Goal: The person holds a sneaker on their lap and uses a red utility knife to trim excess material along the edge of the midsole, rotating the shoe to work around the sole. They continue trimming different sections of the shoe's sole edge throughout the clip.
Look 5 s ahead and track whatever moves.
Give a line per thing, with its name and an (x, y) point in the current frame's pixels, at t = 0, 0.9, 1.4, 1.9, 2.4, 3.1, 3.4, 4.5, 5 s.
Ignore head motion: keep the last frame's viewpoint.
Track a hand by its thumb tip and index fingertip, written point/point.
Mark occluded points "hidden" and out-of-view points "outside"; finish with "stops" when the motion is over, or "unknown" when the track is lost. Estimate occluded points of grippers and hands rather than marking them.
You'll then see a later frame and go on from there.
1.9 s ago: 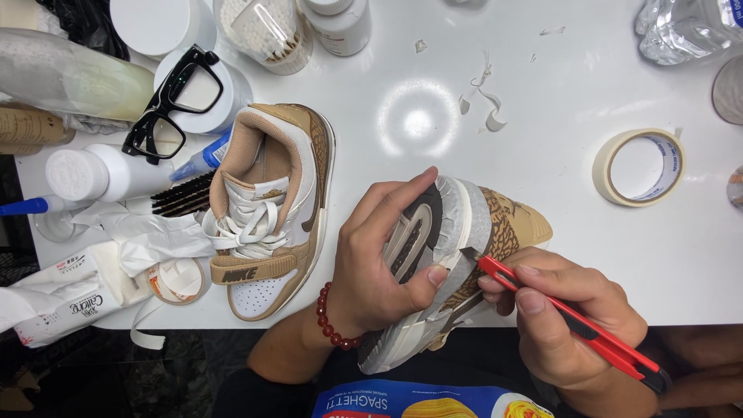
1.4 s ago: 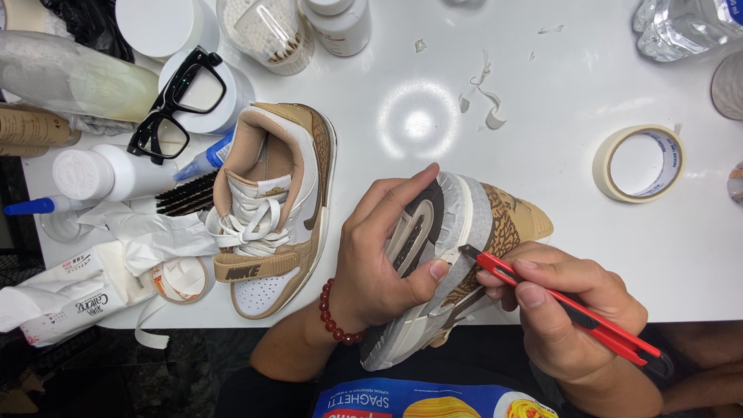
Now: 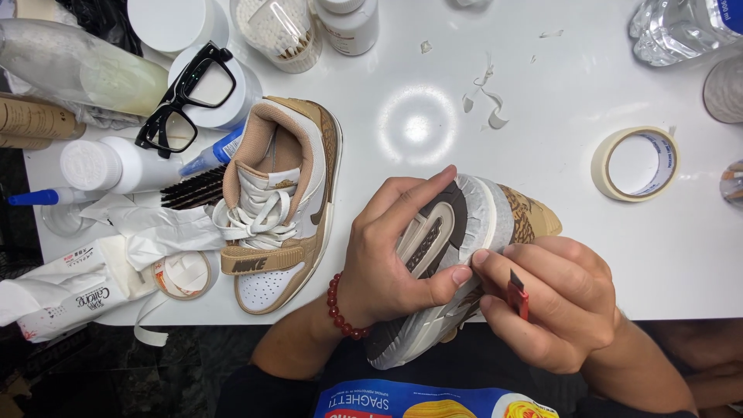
tan and white sneaker with taped sole: (455, 262) (465, 268) (470, 277) (492, 292) (479, 298) (541, 382) outside outside (534, 417)
red utility knife: (520, 302) (591, 299) (623, 280) (665, 251) (659, 322) (698, 352) outside outside outside
left hand: (463, 271)/(446, 179) (460, 282)/(451, 186) (463, 298)/(460, 194) (456, 313)/(468, 207) (454, 321)/(470, 206) (446, 402)/(513, 308) outside/(517, 413) outside outside/(474, 374)
right hand: (472, 270)/(488, 286) (502, 271)/(564, 281) (528, 255)/(594, 254) (572, 240)/(622, 229) (557, 310)/(620, 299) outside/(614, 272) outside/(678, 372) outside/(658, 364) outside

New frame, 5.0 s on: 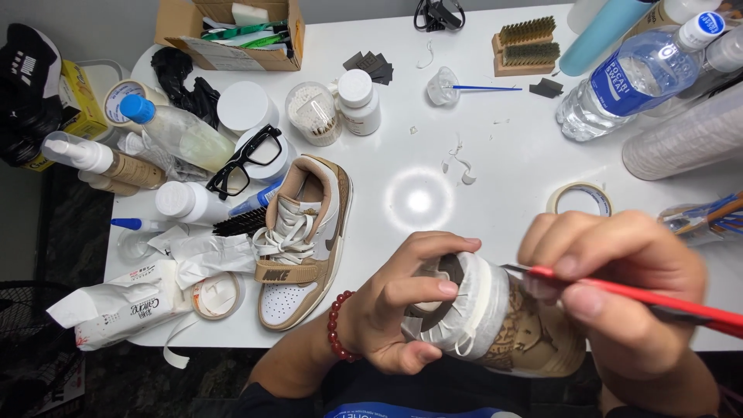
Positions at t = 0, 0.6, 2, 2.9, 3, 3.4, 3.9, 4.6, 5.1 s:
tan and white sneaker with taped sole: (488, 319) (476, 258) (472, 241) (476, 270) (470, 277) (471, 357) (412, 371) (430, 360) (440, 374)
red utility knife: (633, 298) (584, 352) (633, 237) (614, 307) (606, 308) (620, 359) (506, 314) (535, 322) (617, 367)
left hand: (437, 356)/(447, 286) (472, 338)/(436, 298) (414, 275)/(360, 206) (491, 331)/(478, 285) (491, 337)/(465, 277) (433, 384)/(421, 331) (369, 303)/(405, 286) (416, 317)/(467, 288) (406, 352)/(473, 334)
right hand: (573, 309)/(570, 288) (553, 323)/(565, 305) (574, 191)/(593, 185) (571, 346)/(581, 230) (557, 345)/(569, 233) outside/(573, 286) (507, 353)/(436, 263) (497, 328)/(493, 274) (704, 392)/(590, 336)

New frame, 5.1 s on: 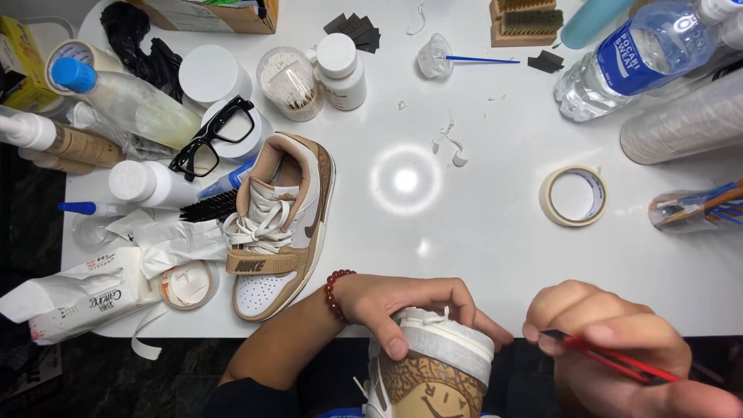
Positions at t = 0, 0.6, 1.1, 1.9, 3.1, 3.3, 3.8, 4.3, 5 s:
tan and white sneaker with taped sole: (432, 369) (417, 394) outside outside stops
red utility knife: (621, 363) (558, 379) (535, 407) outside outside outside outside outside outside
left hand: (397, 347)/(467, 327) (413, 396)/(460, 353) outside/(455, 382) (420, 398)/(453, 380) (418, 404)/(457, 382) (418, 407)/(458, 384) (420, 406)/(458, 383) (418, 406)/(458, 385) (416, 407)/(456, 391)
right hand: (713, 391)/(593, 331) (497, 383)/(500, 374) (488, 403)/(486, 389) (478, 417)/(477, 401) (462, 416)/(468, 406) (461, 415)/(471, 411) (460, 412)/(471, 408) (463, 413)/(469, 406) outside/(467, 414)

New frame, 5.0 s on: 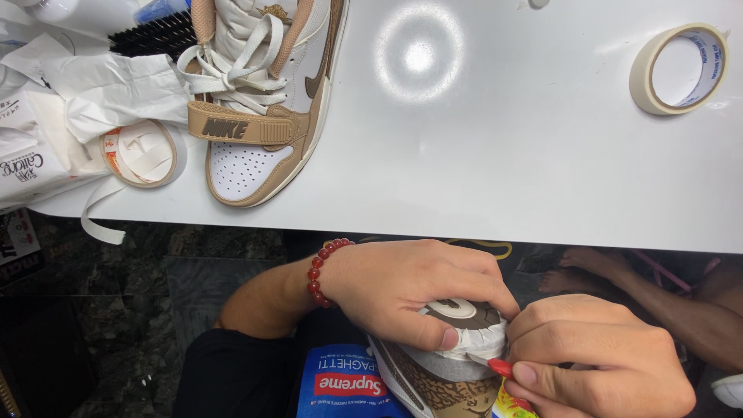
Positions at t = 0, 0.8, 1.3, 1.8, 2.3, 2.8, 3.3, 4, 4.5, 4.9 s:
red utility knife: (569, 391) (549, 396) (579, 396) (579, 398) (577, 398) (574, 399) (573, 397) (574, 399) (593, 401) (585, 401)
left hand: (446, 343)/(496, 323) (445, 356)/(496, 332) stops
right hand: (498, 382)/(527, 367) (507, 389)/(522, 374) (524, 393)/(546, 376) (514, 394)/(537, 377) (510, 397)/(530, 376) (508, 396)/(531, 379) (508, 396)/(525, 375) (507, 389)/(539, 379) (523, 398)/(543, 377) (513, 396)/(535, 379)

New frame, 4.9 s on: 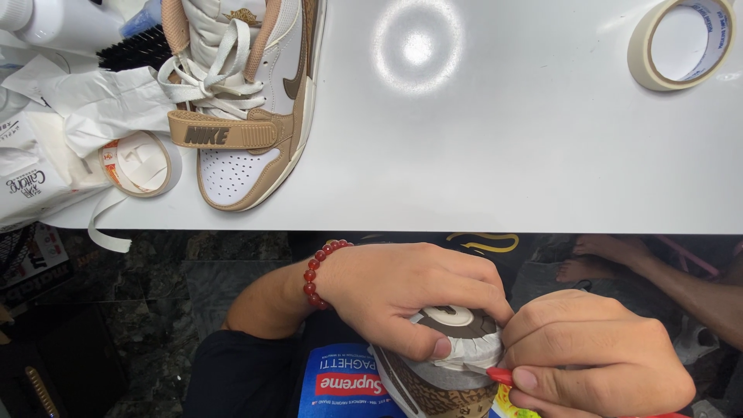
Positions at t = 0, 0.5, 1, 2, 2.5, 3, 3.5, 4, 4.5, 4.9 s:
red utility knife: (577, 396) (578, 397) (589, 397) (609, 395) (602, 395) (601, 395) (587, 395) (572, 397) (560, 397) (567, 397)
right hand: (503, 391)/(525, 373) (504, 390)/(534, 379) (509, 384)/(538, 375) (529, 386)/(539, 367) (517, 390)/(536, 374) (515, 391)/(532, 373) (508, 384)/(536, 371) (507, 384)/(526, 373) (509, 391)/(521, 367) (514, 390)/(533, 367)

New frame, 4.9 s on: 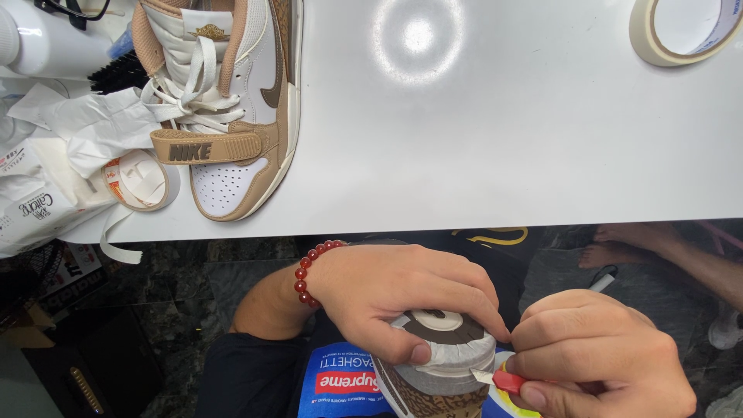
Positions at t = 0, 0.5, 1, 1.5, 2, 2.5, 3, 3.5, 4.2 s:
tan and white sneaker with taped sole: (438, 370) (437, 371) (437, 367) (439, 367) (420, 365) (437, 365) (431, 373) (428, 367) (430, 364)
red utility knife: (557, 398) (585, 398) (596, 393) (598, 388) (582, 408) (555, 398) (567, 417) (567, 412) (558, 413)
left hand: (416, 356)/(481, 334) (410, 356)/(479, 335) (407, 357)/(477, 326) (412, 364)/(457, 326) (397, 381)/(441, 351) (410, 368)/(451, 346) (412, 363)/(468, 335) (420, 337)/(464, 318) (422, 338)/(463, 321)
right hand: (502, 391)/(523, 367) (506, 393)/(532, 379) (513, 387)/(548, 371) (516, 386)/(541, 370) outside/(504, 393) (523, 387)/(537, 368) (496, 399)/(514, 385) (492, 390)/(504, 376) (478, 382)/(503, 378)

